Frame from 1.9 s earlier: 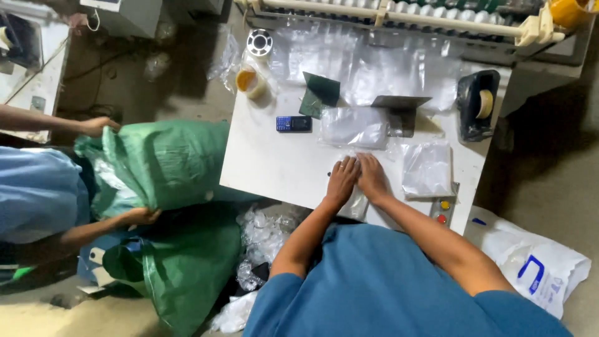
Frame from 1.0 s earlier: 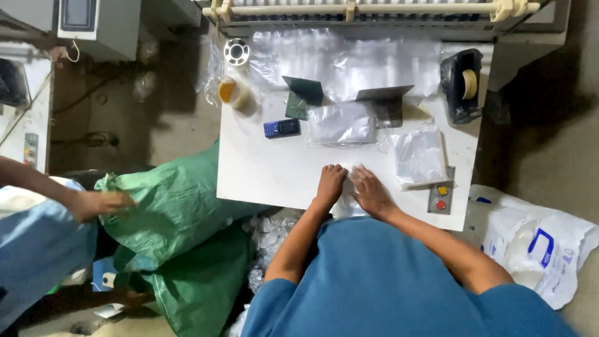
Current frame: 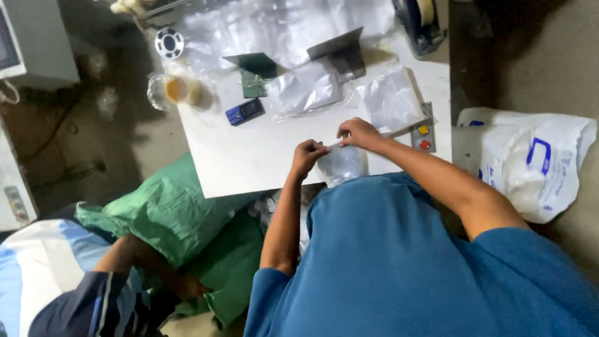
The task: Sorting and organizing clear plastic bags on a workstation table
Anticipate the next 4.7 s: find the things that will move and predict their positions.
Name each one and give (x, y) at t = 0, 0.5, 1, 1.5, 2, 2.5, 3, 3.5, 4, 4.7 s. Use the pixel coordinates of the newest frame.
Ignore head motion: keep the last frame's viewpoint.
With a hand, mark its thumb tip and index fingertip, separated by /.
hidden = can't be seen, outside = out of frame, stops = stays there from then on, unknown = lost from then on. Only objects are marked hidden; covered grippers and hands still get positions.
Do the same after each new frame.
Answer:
small wrapped packet of clear bags: (341, 164) (330, 125) (337, 127) (357, 121) (399, 97) stops
stack of clear plastic bags: (342, 17) (342, 17) (342, 17) (342, 17) (342, 17) outside (326, 8) outside (296, 107) (363, 165)
stack of clear plastic bags: (239, 33) (239, 33) (239, 33) (239, 33) (239, 33) (220, 30) (222, 33) (236, 132) (254, 127) (271, 138)
left hand: (332, 148)/(324, 149) (336, 130)/(334, 134) (345, 134)/(346, 140) (356, 126)/(354, 125) (290, 86)/(296, 87) (182, 60)/(210, 72) (216, 42)/(223, 50) (233, 140)/(227, 131) (273, 138)/(231, 134) (363, 186)/(339, 167)
right hand: (340, 141)/(340, 133) (429, 21)/(436, 37) (429, 75)/(447, 75) (363, 122)/(376, 125) (407, 75)/(422, 53) outside (354, 7)/(368, 15) outside (372, 105)/(376, 99) (381, 144)/(372, 158)

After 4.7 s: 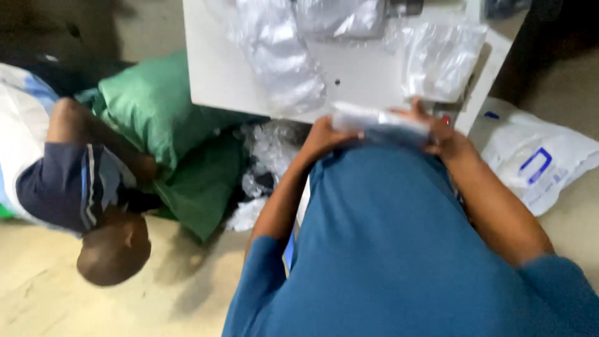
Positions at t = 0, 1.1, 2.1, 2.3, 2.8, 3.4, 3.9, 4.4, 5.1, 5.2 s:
stack of clear plastic bags: (382, 124) (413, 66) (418, 63) (429, 71) (410, 81) (378, 94) (357, 90) (357, 90) (335, 96) (335, 96)
left hand: (369, 146)/(350, 118) (373, 229)/(390, 206) (302, 96)/(297, 101) (311, 98)/(307, 99) (304, 88)/(297, 91) (312, 83)/(309, 86) (333, 88)/(335, 92) (355, 89)/(350, 92) (275, 76)/(256, 77) (272, 70)/(247, 78)
right hand: (404, 108)/(385, 119) (400, 82)/(416, 56) (398, 83)/(418, 67) (410, 87)/(429, 74) (404, 96)/(418, 82) (380, 106)/(388, 94) (363, 100)/(369, 83) (370, 92)/(363, 85) (364, 68)/(361, 58) (327, 64)/(336, 52)

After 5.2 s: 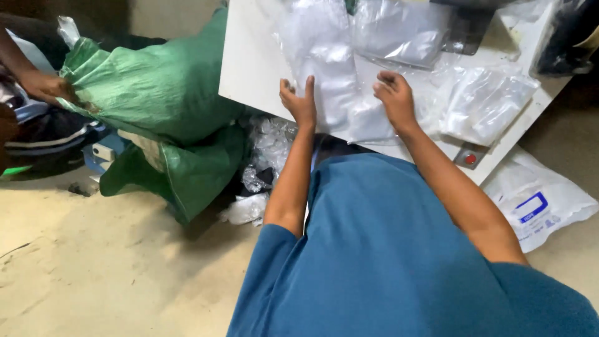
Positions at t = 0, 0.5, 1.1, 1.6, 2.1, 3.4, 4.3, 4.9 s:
stack of clear plastic bags: (372, 122) hidden hidden hidden (368, 110) (413, 115) (475, 127) (435, 108)
stack of clear plastic bags: (320, 61) (360, 118) (389, 142) (415, 101) (406, 85) (432, 100) (507, 117) (457, 83)
single clear plastic bag: hidden hidden hidden hidden hidden hidden outside (378, 34)
left hand: (315, 82)/(285, 84) (344, 138)/(346, 136) (386, 139)/(368, 124) (400, 110)/(383, 96) (363, 119)/(356, 109) (315, 35)/(314, 11) (426, 3)/outside (343, 71)/(341, 69)
right hand: (373, 88)/(383, 78) (365, 121)/(366, 109) (436, 126)/(409, 129) (424, 123)/(431, 113) (413, 108)/(419, 101) (443, 111)/(451, 104) (493, 131)/(506, 124) (457, 99)/(477, 94)

